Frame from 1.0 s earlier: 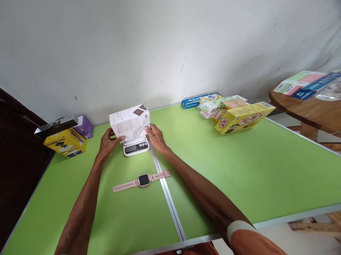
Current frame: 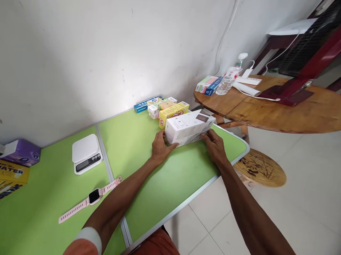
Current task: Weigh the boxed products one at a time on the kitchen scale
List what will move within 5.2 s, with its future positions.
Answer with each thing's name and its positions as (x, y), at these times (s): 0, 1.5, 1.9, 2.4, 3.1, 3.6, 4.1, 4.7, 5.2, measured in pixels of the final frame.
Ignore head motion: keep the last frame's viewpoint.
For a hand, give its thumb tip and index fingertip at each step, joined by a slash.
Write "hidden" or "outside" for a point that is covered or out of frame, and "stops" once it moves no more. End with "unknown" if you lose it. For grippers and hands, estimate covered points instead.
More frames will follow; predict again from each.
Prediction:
large white product box: (189, 127) (182, 119) stops
slim black and white R&O box: outside outside outside outside outside (80, 149) stops
right hand: (200, 133)/(197, 131) (151, 146)/(157, 138) (53, 173)/(57, 170) (9, 170)/(18, 158) outside/(9, 145) (83, 151)/(93, 140) (93, 142)/(97, 137) (95, 141)/(97, 139) (95, 142)/(99, 138)

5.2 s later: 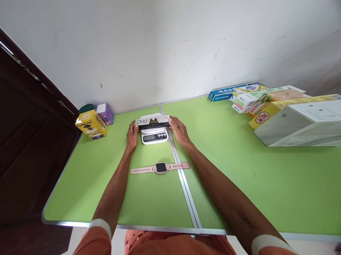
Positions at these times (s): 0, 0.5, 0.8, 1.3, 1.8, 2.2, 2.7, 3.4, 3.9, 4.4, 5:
slim black and white R&O box: (153, 123) (153, 123) (154, 121) (153, 122) (160, 123) (253, 141) outside outside outside (276, 154) (276, 154)
left hand: (136, 123)/(136, 120) (137, 123)/(135, 120) (139, 124)/(134, 120) (144, 125)/(136, 118) (147, 127)/(140, 120) (203, 145)/(198, 134) (281, 161)/(271, 146) (281, 156)/(272, 145) (284, 161)/(275, 152) (232, 154)/(229, 152) (98, 128)/(81, 127)
right hand: (169, 119)/(165, 117) (167, 120)/(165, 116) (165, 121)/(166, 114) (162, 122)/(166, 111) (169, 125)/(170, 116) (258, 145)/(250, 133) outside outside outside (231, 148)/(237, 140) (123, 140)/(122, 138)

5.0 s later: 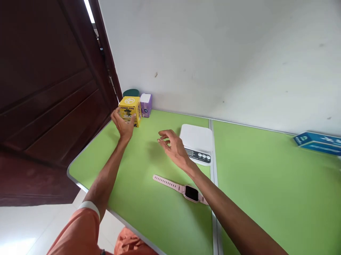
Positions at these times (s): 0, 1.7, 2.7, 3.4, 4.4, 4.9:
yellow WATER box: (131, 111) (170, 116) (205, 123) stops
left hand: (136, 114)/(121, 107) (171, 138)/(164, 113) (175, 125)/(171, 118) (177, 127)/(175, 122) (178, 129)/(178, 125) (182, 130)/(178, 123)
right hand: (158, 139)/(157, 136) (178, 136)/(179, 117) (214, 143)/(218, 132) (227, 143)/(208, 139) unknown

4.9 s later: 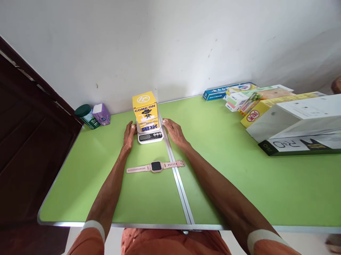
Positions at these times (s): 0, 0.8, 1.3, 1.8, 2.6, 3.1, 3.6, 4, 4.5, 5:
yellow WATER box: (145, 112) (158, 103) (218, 108) (234, 100) (242, 97) (237, 99) stops
purple tissue pack: (101, 114) (101, 114) (101, 114) (101, 114) (101, 114) (101, 114) (101, 114) (103, 115) (110, 119) (138, 111)
left hand: (133, 125)/(133, 120) (156, 121)/(151, 101) (212, 126)/(202, 104) (230, 117)/(215, 96) (239, 117)/(222, 101) (188, 127)/(187, 122) (108, 129)/(105, 128) (112, 121)/(99, 119) (115, 124)/(108, 122) (141, 121)/(135, 112)
right hand: (161, 120)/(159, 121) (158, 118)/(159, 102) (211, 121)/(210, 110) (219, 121)/(238, 112) (219, 122)/(238, 111) (184, 126)/(188, 114) (124, 138)/(120, 132) (113, 131)/(109, 126) (120, 134)/(118, 129) (141, 117)/(143, 109)

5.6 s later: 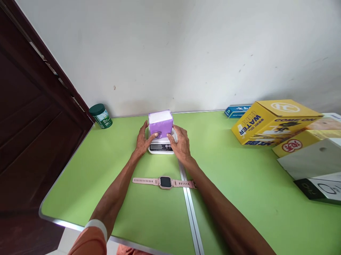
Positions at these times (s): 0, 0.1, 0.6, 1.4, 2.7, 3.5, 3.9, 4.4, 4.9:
purple tissue pack: (160, 124) (162, 124) (161, 124) (161, 124) (161, 124) (161, 124) (161, 124) (168, 124) (289, 184)
left hand: (159, 132)/(149, 122) (155, 133)/(147, 122) (146, 132)/(152, 127) (148, 132)/(153, 127) (148, 132)/(152, 127) (149, 132)/(152, 127) (159, 134)/(150, 121) (171, 137)/(161, 126) (256, 198)/(242, 171)
right hand: (168, 133)/(169, 125) (169, 134)/(169, 126) (174, 133)/(168, 128) (173, 134)/(168, 127) (173, 134)/(168, 127) (173, 135)/(168, 127) (167, 134)/(167, 126) (178, 133)/(177, 126) (293, 199)/(282, 188)

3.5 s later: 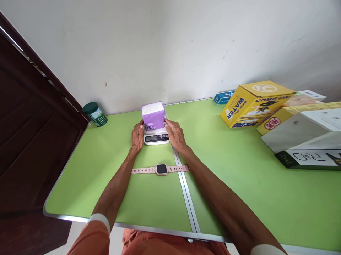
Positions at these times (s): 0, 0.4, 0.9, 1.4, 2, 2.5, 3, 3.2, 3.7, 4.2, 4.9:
purple tissue pack: (153, 116) (153, 116) (160, 115) (261, 154) outside (299, 180) stops
green lidded tub: (95, 114) (95, 114) (95, 114) (95, 114) (95, 114) (95, 114) (95, 114) (95, 114) (98, 116) (109, 125) (153, 112)
left hand: (142, 125)/(146, 120) (153, 125)/(144, 115) (164, 127)/(154, 118) (242, 172)/(229, 151) (319, 196)/(308, 165) (263, 186)/(258, 171) (142, 135)/(139, 132) (116, 126)/(105, 123) (106, 117)/(92, 115) (118, 133)/(108, 125) (159, 128)/(148, 115)
right hand: (165, 125)/(161, 118) (160, 125)/(160, 118) (170, 123)/(169, 117) (271, 168)/(262, 161) outside (295, 198)/(296, 193) (149, 138)/(147, 138) (127, 141)/(124, 136) (119, 143)/(117, 136) (105, 134)/(110, 121) (148, 124)/(156, 112)

